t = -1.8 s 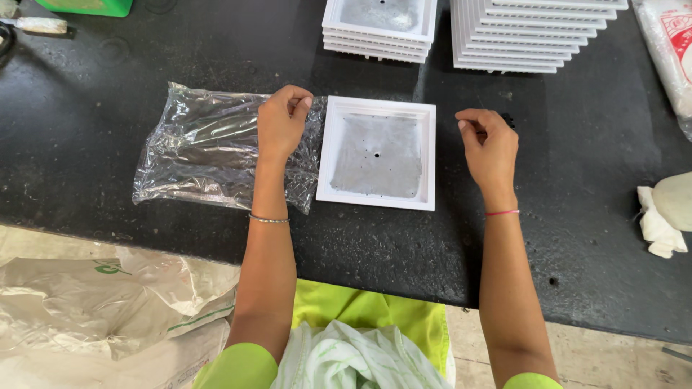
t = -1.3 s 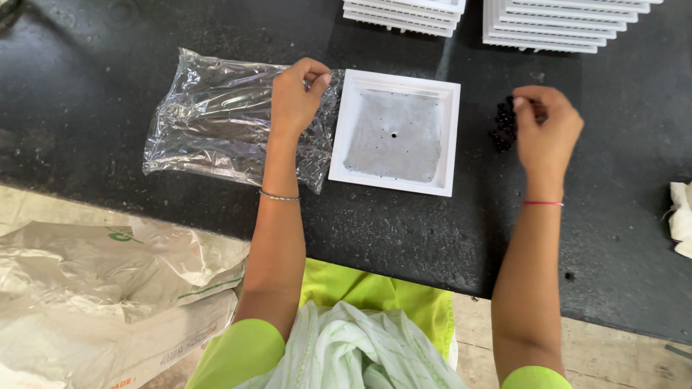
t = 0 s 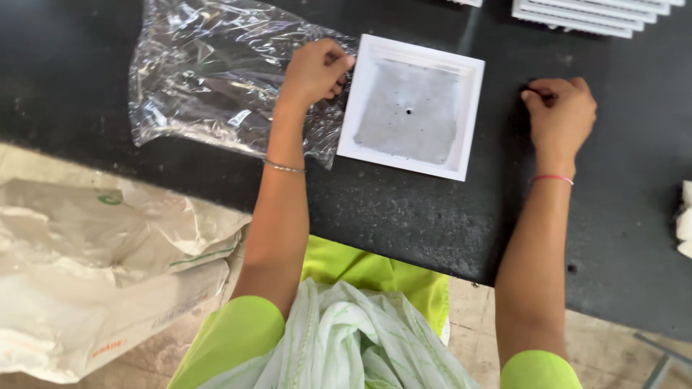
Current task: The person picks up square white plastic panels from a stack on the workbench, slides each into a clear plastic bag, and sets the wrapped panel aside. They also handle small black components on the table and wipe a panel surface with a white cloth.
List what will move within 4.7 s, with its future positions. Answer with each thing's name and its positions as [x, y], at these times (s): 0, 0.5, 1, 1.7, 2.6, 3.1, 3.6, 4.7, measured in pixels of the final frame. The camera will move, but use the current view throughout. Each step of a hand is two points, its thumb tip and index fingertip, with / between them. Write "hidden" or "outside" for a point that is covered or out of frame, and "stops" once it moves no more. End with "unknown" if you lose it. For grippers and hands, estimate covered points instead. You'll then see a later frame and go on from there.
clear plastic bag: [236, 78] [236, 78] [236, 78] [211, 101] [25, 233] hidden hidden hidden
small black ring: hidden [517, 83] [467, 89] [511, 81] hidden hidden hidden hidden
left hand: [350, 59]/[343, 62] [358, 71]/[345, 65] [343, 64]/[332, 63] [280, 116]/[235, 31] outside [160, 159]/[155, 166] [213, 196]/[217, 208] [139, 202]/[97, 195]
right hand: [527, 97]/[536, 86] [519, 89]/[527, 81] [470, 94]/[476, 85] [517, 94]/[523, 86] [539, 84]/[546, 86] [514, 80]/[514, 74] [500, 70]/[502, 63] [510, 86]/[514, 79]

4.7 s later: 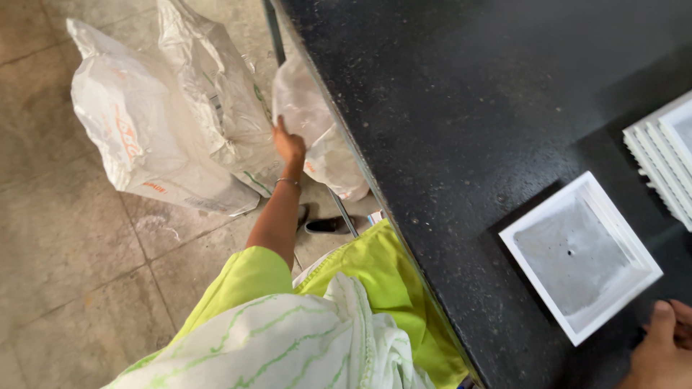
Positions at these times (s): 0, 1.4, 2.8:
left hand: [291, 127]/[273, 98] [586, 163]/[605, 140] [574, 224]/[603, 222]
right hand: [656, 317]/[663, 314] [596, 375]/[601, 363] outside

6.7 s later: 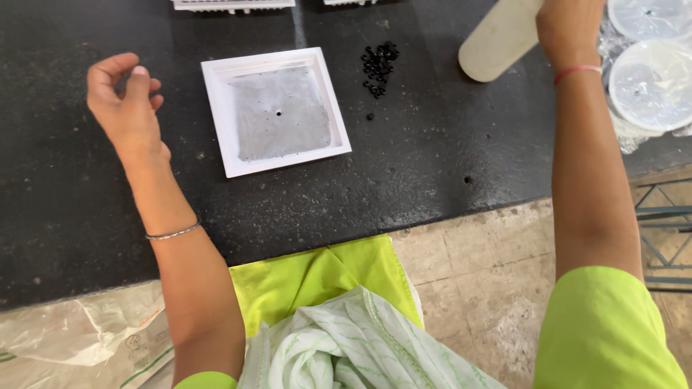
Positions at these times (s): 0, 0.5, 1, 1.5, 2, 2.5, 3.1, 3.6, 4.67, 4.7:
square white plastic panel: [277, 111] [277, 111] [277, 111] [277, 111] [277, 111] [270, 97] [272, 96] stops
small white cloth: hidden [468, 31] [294, 83] [264, 76] [224, 126] [200, 159] stops
left hand: [142, 72]/[132, 60] [184, 60]/[168, 44] [295, 112]/[276, 47] [270, 94]/[257, 55] [220, 87]/[212, 88] [221, 90]/[208, 88] [223, 90]/[211, 88] stops

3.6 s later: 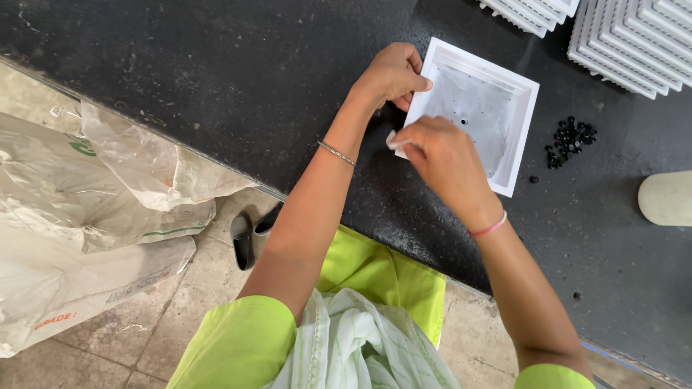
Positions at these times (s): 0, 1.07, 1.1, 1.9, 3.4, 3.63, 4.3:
small white cloth: [398, 142] [397, 140] [396, 142] [432, 182] [392, 145] [393, 135] [400, 147]
right hand: [403, 143]/[399, 139] [402, 144]/[401, 138] [401, 146]/[400, 139] [450, 187]/[434, 182] [411, 152]/[401, 147] [403, 143]/[397, 138] [410, 149]/[399, 143]

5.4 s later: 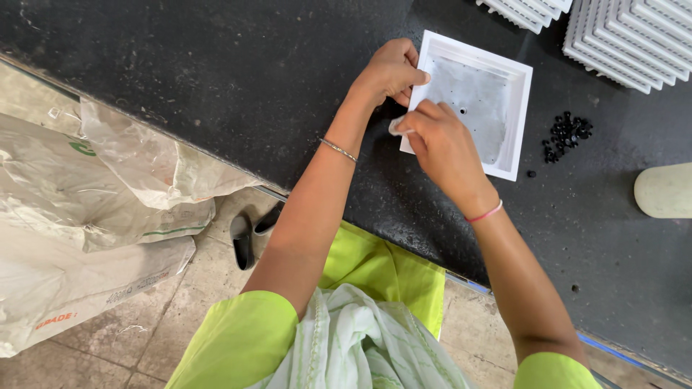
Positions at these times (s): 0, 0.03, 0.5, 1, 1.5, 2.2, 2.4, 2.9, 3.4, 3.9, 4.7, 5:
square white plastic panel: [465, 107] [465, 107] [466, 107] [468, 115] [480, 119] [486, 103] [481, 101] [473, 96] [466, 103] stops
small white cloth: [398, 128] [398, 127] [400, 144] [501, 183] [415, 161] [537, 86] [530, 60] [439, 21] [406, 111] [403, 125] [398, 127] [399, 130]
left hand: [428, 75]/[416, 66] [428, 75]/[416, 66] [424, 75]/[414, 67] [421, 77]/[412, 71] [424, 80]/[414, 73] [429, 73]/[420, 66] [430, 73]/[419, 65] [412, 5]/[410, 49] [398, 6]/[404, 45] [425, 27]/[420, 63] [419, 18]/[416, 69] [417, 19]/[411, 56]
right hand: [409, 135]/[401, 130] [409, 135]/[400, 130] [412, 155]/[400, 151] [512, 191]/[498, 183] [435, 180]/[421, 166] [532, 87]/[534, 80] [528, 63]/[531, 56] [440, 28]/[437, 19] [415, 112]/[405, 108] [406, 132]/[399, 125] stops

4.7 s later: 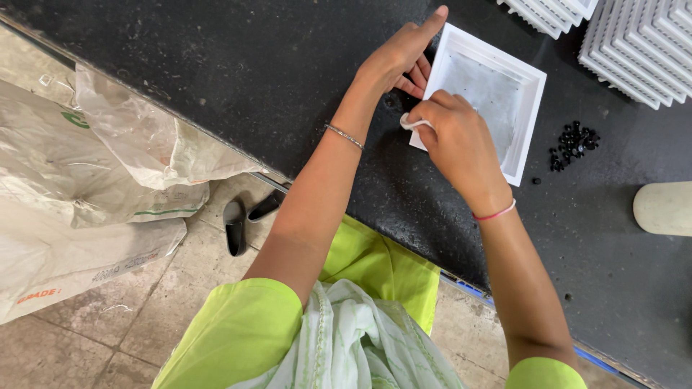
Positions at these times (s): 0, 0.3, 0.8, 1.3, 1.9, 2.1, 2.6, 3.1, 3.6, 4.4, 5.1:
square white plastic panel: [478, 106] [478, 106] [479, 112] [482, 130] [441, 107] [430, 97] [439, 135] [439, 139] [423, 127] stops
small white cloth: [412, 122] [413, 125] [478, 212] [546, 282] [545, 287] [544, 287] [546, 286] [546, 285] [554, 170] [525, 132] [520, 135]
left hand: [442, 12]/[431, 65] [439, 12]/[427, 51] [422, 7]/[409, 17] [499, 74]/[513, 59] [402, 126]/[396, 60] [431, 79]/[424, 26] [457, 90]/[431, 42] [519, 143]/[526, 112] [495, 139]/[512, 109] [490, 135]/[507, 97] [488, 136]/[505, 96]
right hand: [418, 125]/[412, 119] [417, 131]/[410, 123] [481, 214]/[479, 203] [551, 288]/[558, 283] [553, 293]/[560, 289] [551, 292]/[559, 285] [553, 290]/[559, 286] [554, 291]/[560, 284] [552, 173]/[562, 164] [520, 133]/[526, 125] [518, 136]/[523, 127]

